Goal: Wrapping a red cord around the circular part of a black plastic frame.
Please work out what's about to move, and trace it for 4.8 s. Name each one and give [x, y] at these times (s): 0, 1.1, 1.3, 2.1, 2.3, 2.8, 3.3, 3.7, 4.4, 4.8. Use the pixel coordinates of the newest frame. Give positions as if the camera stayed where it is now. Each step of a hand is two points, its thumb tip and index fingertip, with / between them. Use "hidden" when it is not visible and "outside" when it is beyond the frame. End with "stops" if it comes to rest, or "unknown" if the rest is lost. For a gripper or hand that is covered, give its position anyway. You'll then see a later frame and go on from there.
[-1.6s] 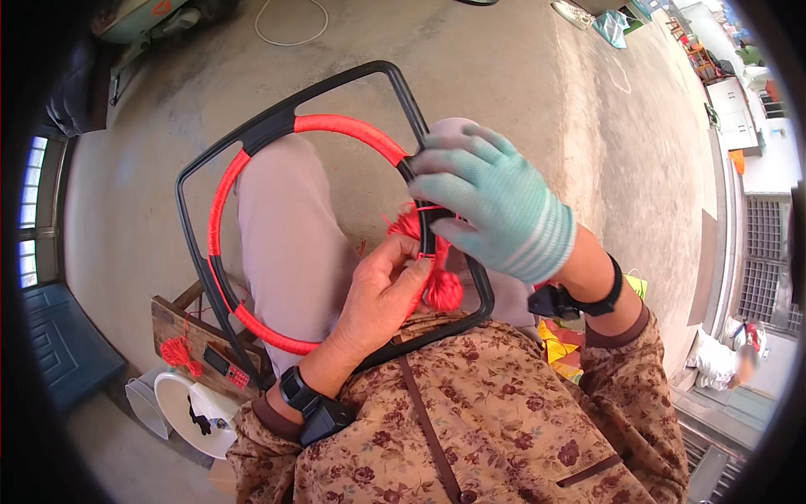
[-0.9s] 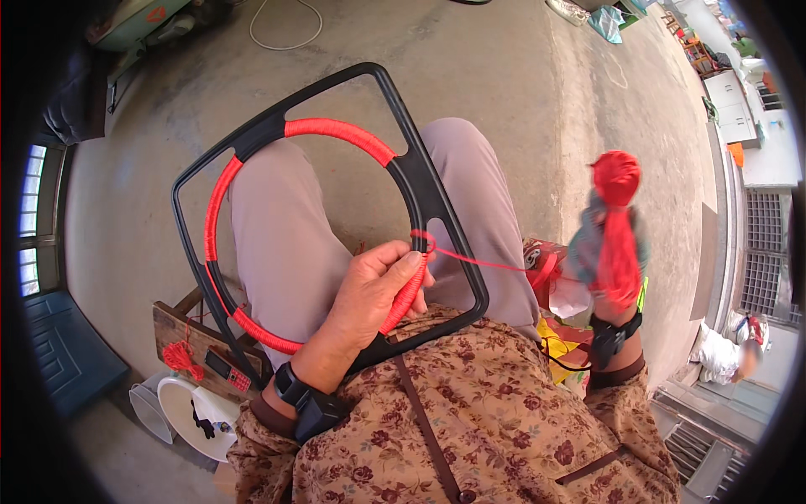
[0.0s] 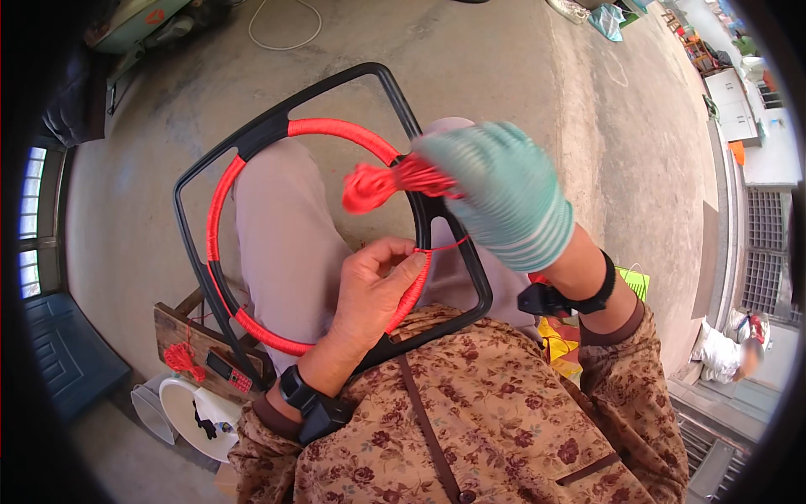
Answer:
black plastic frame with red-wrapped ring: [325, 232] [321, 232] [323, 234] [327, 230] [325, 233] [329, 233] [345, 227] [352, 215] [343, 216] [345, 221]
bundle of red cord: [403, 180] [500, 288] [595, 231] [593, 190] [553, 161] [486, 195] [506, 178] [433, 169] [438, 261] [465, 281]
left hand: [418, 257]/[418, 255] [412, 246]/[423, 261] [417, 254]/[430, 269] [407, 249]/[411, 262] [404, 252]/[409, 263] [395, 266]/[398, 272] [398, 266]/[398, 269] [412, 264]/[411, 243] [425, 256]/[426, 260] [426, 252]/[427, 258]
right hand: [443, 185]/[429, 152] [504, 297]/[485, 261] [618, 228]/[570, 212] [613, 169]/[584, 163] [572, 146]/[548, 140] [495, 198]/[492, 182] [510, 203]/[520, 170] [398, 220]/[398, 204] [474, 303]/[455, 259] [487, 286]/[470, 254]

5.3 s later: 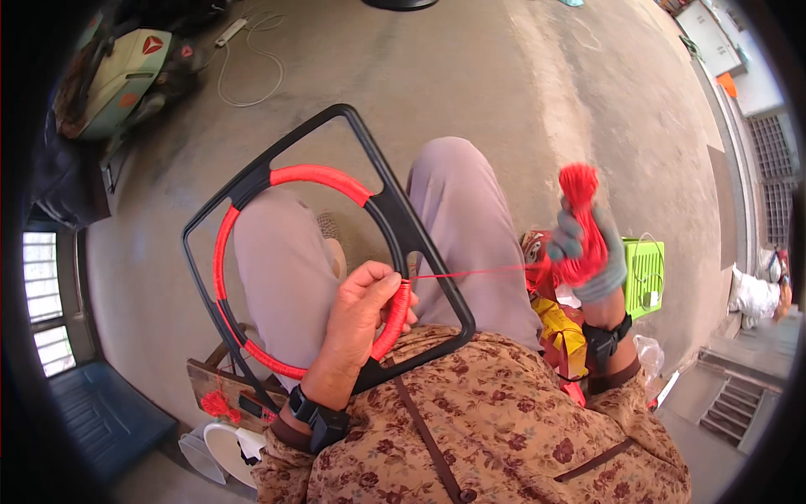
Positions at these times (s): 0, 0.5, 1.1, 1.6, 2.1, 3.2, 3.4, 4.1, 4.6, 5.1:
bundle of red cord: [581, 227] [364, 188] [398, 315] [556, 241] [612, 160] [419, 314] [564, 233] [572, 169] [506, 166] [569, 155]
left hand: [388, 277]/[394, 283] [372, 291]/[362, 262] [390, 284]/[393, 284] [387, 283]/[392, 290] [390, 280]/[394, 284] [387, 276]/[393, 281] [392, 275]/[403, 286] [384, 273]/[389, 277] stops
right hand: [596, 202]/[567, 201] [346, 254]/[336, 242] [437, 316]/[410, 287] [577, 229]/[541, 230] [593, 147]/[585, 135] [437, 324]/[419, 296] [590, 216]/[538, 213] [573, 150]/[567, 144] [510, 149]/[498, 138] [566, 147]/[571, 133]

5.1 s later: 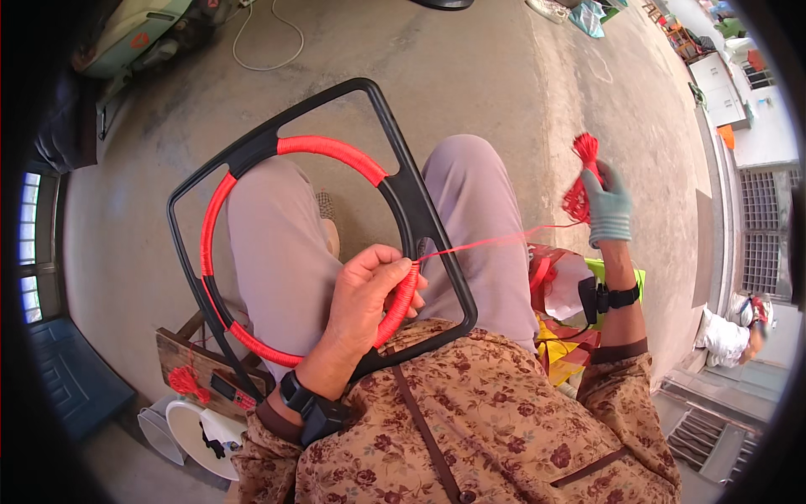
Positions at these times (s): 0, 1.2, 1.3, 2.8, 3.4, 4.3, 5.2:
bundle of red cord: [584, 179] [448, 308] [466, 307] [395, 237] [523, 267] [617, 186] [387, 230]
right hand: [584, 171]/[589, 159] [461, 314]/[444, 284] [467, 317]/[453, 284] [414, 233]/[389, 210] [531, 267]/[508, 235] [628, 173]/[605, 167] [412, 222]/[385, 196]

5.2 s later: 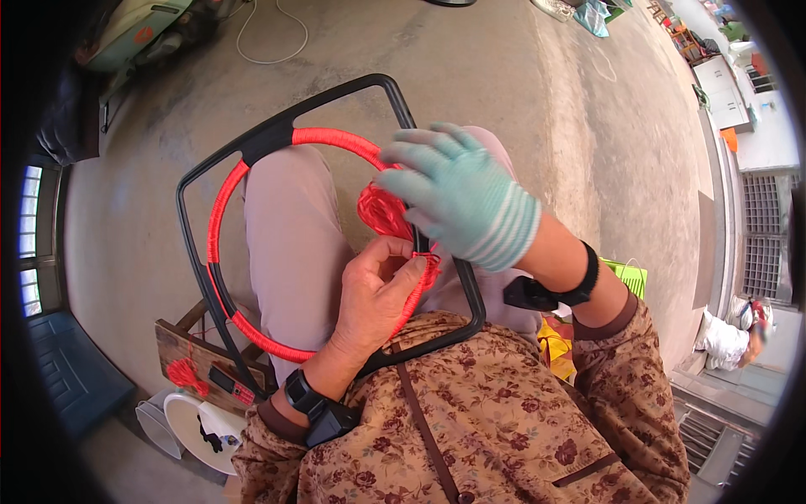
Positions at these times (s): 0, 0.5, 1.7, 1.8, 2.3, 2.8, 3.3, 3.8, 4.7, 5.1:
bundle of red cord: [393, 220] [431, 293] [491, 138] [382, 205] [428, 265] [520, 277] [593, 186] [356, 185] [509, 276] [576, 262]
left hand: [422, 260]/[418, 261] [419, 252]/[425, 252] [413, 255]/[416, 257] [415, 258]/[416, 256] [421, 254]/[418, 258] [414, 251]/[417, 260] [413, 250]/[418, 256] [419, 255]/[413, 249] [412, 247]/[422, 261] [413, 249]/[421, 262]
right hand: [418, 212]/[391, 185] [464, 298]/[439, 262] [494, 160]/[500, 121] [429, 193]/[409, 168] [466, 242]/[441, 206] [538, 272]/[513, 237] [608, 161]/[580, 147] [389, 229]/[366, 217] [532, 235]/[496, 224] [595, 221]/[568, 232]

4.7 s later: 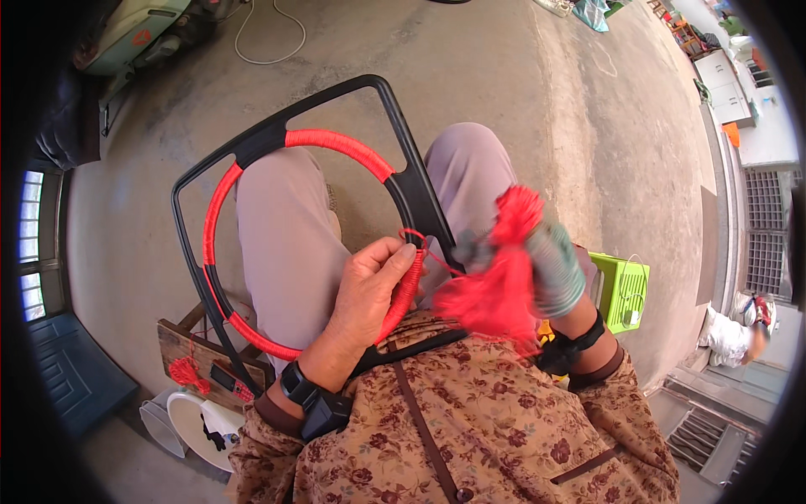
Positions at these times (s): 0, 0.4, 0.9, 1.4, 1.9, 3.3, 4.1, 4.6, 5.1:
bundle of red cord: [501, 273] [573, 258] [605, 164] [382, 187] [371, 218] [649, 211] [371, 218] [415, 291] [619, 219]
left hand: [404, 245]/[415, 259] [405, 247]/[414, 260] [407, 251]/[413, 262] [413, 257]/[412, 256] [412, 257]/[407, 250] [397, 238]/[402, 247] [408, 253]/[403, 249] stops
right hand: [524, 232]/[488, 221] [592, 216]/[564, 228] [614, 143]/[602, 137] [426, 181]/[410, 143] [393, 216]/[369, 192] [632, 188]/[638, 190] [385, 226]/[362, 211] [447, 295]/[425, 273] [626, 195]/[606, 201]

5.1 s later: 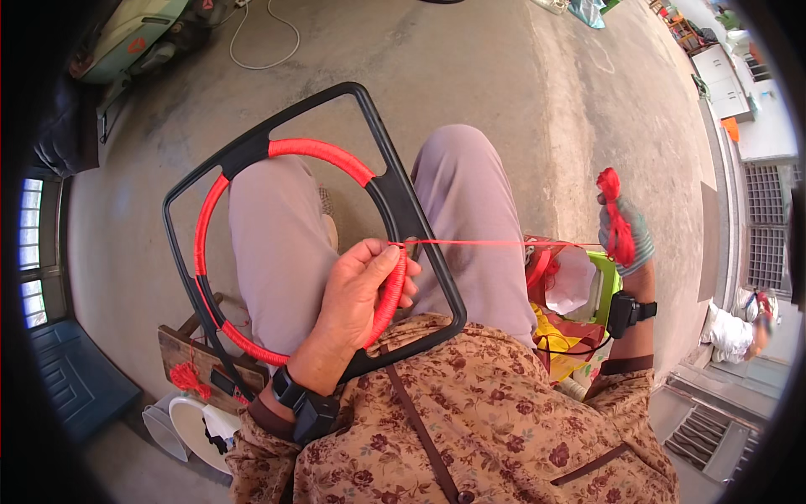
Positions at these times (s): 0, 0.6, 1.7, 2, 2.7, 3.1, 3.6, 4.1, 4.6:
bundle of red cord: [616, 218] [346, 221] [416, 254] [409, 273] [519, 254] [659, 232] [431, 126] [377, 230] [415, 256]
right hand: [623, 193]/[603, 200] [384, 207]/[357, 182] [438, 273]/[427, 219] [426, 280]/[416, 232] [554, 217]/[510, 218] [675, 205]/[646, 209] [462, 153]/[445, 88] [393, 204]/[368, 181] [430, 273]/[421, 216]

